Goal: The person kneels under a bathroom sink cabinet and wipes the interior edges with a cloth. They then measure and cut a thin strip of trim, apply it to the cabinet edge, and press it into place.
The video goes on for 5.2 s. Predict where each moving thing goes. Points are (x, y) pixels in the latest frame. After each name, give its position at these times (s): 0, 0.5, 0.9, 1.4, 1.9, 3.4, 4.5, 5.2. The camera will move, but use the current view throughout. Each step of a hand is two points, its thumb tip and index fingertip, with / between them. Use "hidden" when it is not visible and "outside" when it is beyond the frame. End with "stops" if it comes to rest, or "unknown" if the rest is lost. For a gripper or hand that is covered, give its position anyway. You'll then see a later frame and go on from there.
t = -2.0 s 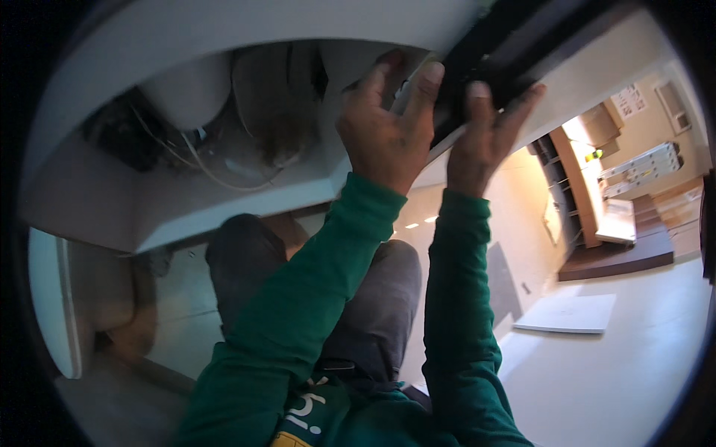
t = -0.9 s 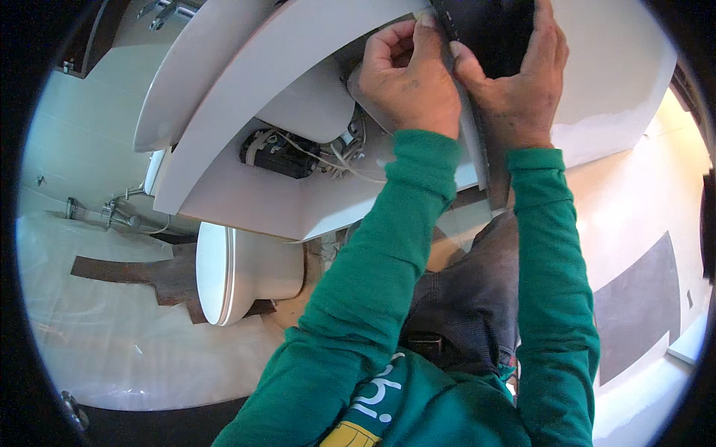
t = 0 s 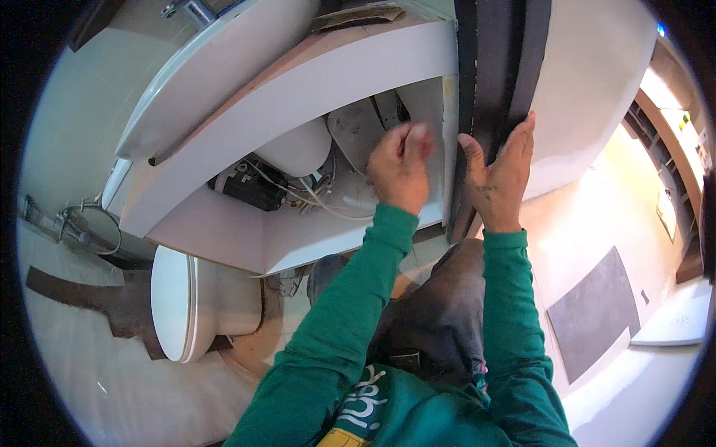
crumpled white cloth: hidden hidden hidden hidden hidden hidden (363, 218) (423, 172)
left hand: (419, 128)/(420, 132) (403, 247)/(405, 247) (407, 242)/(406, 244) (467, 106)/(454, 100) (462, 125)/(444, 110) (311, 265)/(309, 261) (353, 228)/(348, 212) (424, 194)/(435, 173)
right hand: (462, 137)/(530, 112) (468, 140)/(529, 110) (465, 139)/(519, 109) (480, 141)/(517, 106) (477, 146)/(521, 114) (463, 150)/(524, 116) (397, 253)/(420, 194) (434, 205)/(452, 163)

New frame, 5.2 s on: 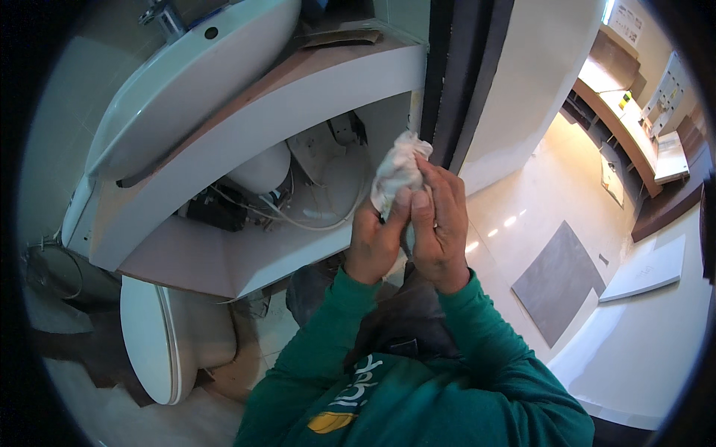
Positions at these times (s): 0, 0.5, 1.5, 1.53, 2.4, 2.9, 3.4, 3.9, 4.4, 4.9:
crumpled white cloth: (401, 173) (414, 199) (385, 196) (384, 201) (369, 152) (370, 130) (377, 150) (365, 124) (361, 133) (371, 154)
left hand: (405, 192)/(409, 174) (398, 192)/(411, 168) (245, 109)/(252, 98) (244, 109)/(252, 98) (241, 111)/(250, 94) (249, 115)/(260, 96) (240, 113)/(249, 94) (236, 114)/(241, 96) (241, 110)/(246, 90) (363, 117)/(362, 86)
right hand: (413, 201)/(425, 164) (406, 219)/(428, 170) (397, 183)/(416, 181) (400, 185)/(415, 186) (409, 142)/(400, 136) (410, 108)/(397, 104) (408, 128)/(409, 117) (416, 103)/(398, 103) (392, 118)/(396, 110) (416, 131)/(405, 130)

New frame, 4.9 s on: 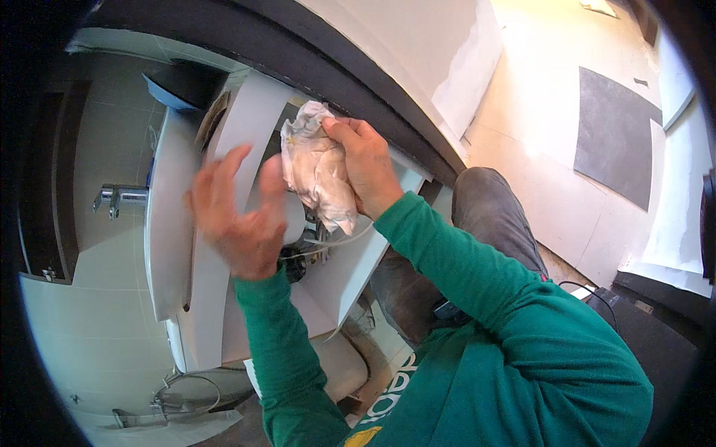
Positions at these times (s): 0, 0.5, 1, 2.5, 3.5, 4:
crumpled white cloth: (317, 168) (297, 158) (293, 164) (324, 167) (410, 191) (405, 202)
left hand: (263, 164)/(240, 148) (282, 118)/(257, 93) (276, 111)/(240, 87) (270, 99)/(229, 81) (273, 90)/(241, 72) (243, 115)/(227, 96)
right hand: (330, 120)/(331, 122) (309, 104)/(289, 121) (300, 101)/(285, 134) (323, 163)/(336, 128) (415, 174)/(416, 175) (404, 172)/(398, 176)

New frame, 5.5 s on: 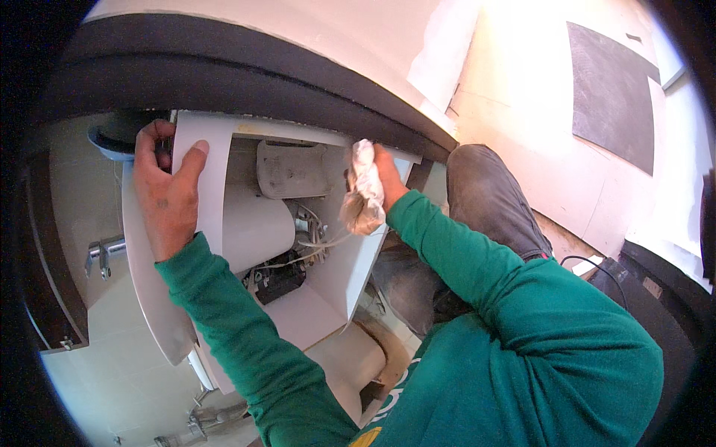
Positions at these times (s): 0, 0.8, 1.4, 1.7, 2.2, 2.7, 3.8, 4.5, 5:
crumpled white cloth: (362, 188) (260, 175) (326, 206) (385, 181) (399, 184) (376, 183) (285, 190) (407, 187) (401, 186)
left hand: (198, 144)/(175, 129) (206, 150)/(179, 120) (210, 145)/(176, 118) (236, 122)/(171, 110) (226, 123)/(167, 116) (208, 150)/(171, 118) (207, 145)/(177, 113) (229, 119)/(167, 110) (198, 147)/(173, 126)
right hand: (366, 140)/(352, 156) (248, 107)/(228, 130) (322, 152)/(300, 176) (402, 147)/(380, 151) (411, 155)/(395, 160) (379, 144)/(371, 154) (268, 155)/(263, 173) (421, 157)/(405, 160) (400, 157)/(393, 162)

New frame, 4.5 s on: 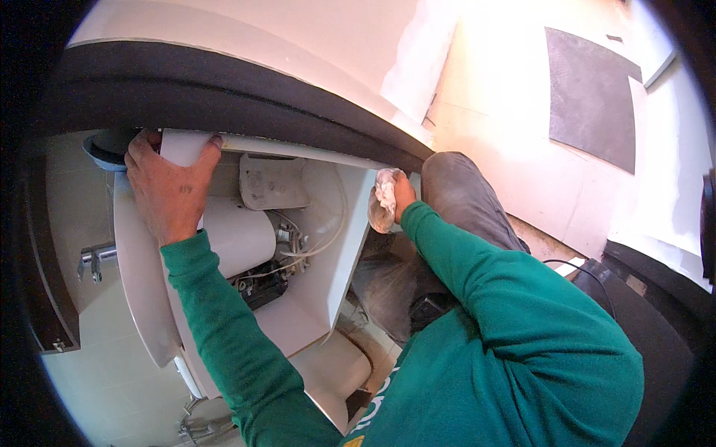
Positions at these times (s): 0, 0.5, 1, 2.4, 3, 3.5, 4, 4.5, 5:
crumpled white cloth: (384, 200) (377, 199) (320, 185) (370, 207) (364, 212) (371, 211) (242, 85) (260, 77) (259, 81)
left hand: (208, 140)/(154, 131) (181, 166)/(159, 146) (185, 149)/(168, 128) (211, 145)/(163, 130) (215, 138)/(156, 133) (225, 130)/(162, 126) (251, 157)/(217, 168) (226, 133)/(233, 141) (234, 148)/(236, 150)
right hand: (397, 170)/(381, 173) (375, 171)/(369, 176) (310, 149)/(304, 158) (348, 165)/(341, 178) (349, 192)/(374, 166) (355, 192)/(372, 163) (241, 94)/(249, 34) (248, 105)/(260, 43) (243, 109)/(254, 46)

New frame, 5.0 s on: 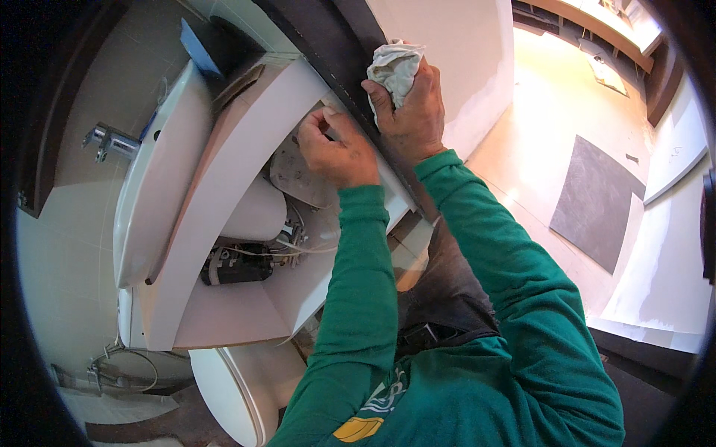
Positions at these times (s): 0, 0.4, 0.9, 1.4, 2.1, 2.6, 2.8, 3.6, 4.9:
left hand: (329, 111)/(325, 115) (350, 190)/(349, 193) (334, 121)/(327, 125) (330, 95)/(326, 105) (339, 97)/(324, 103) (335, 103)/(330, 113) (336, 105)/(331, 112) (339, 106)/(332, 115) (357, 185)/(352, 185)

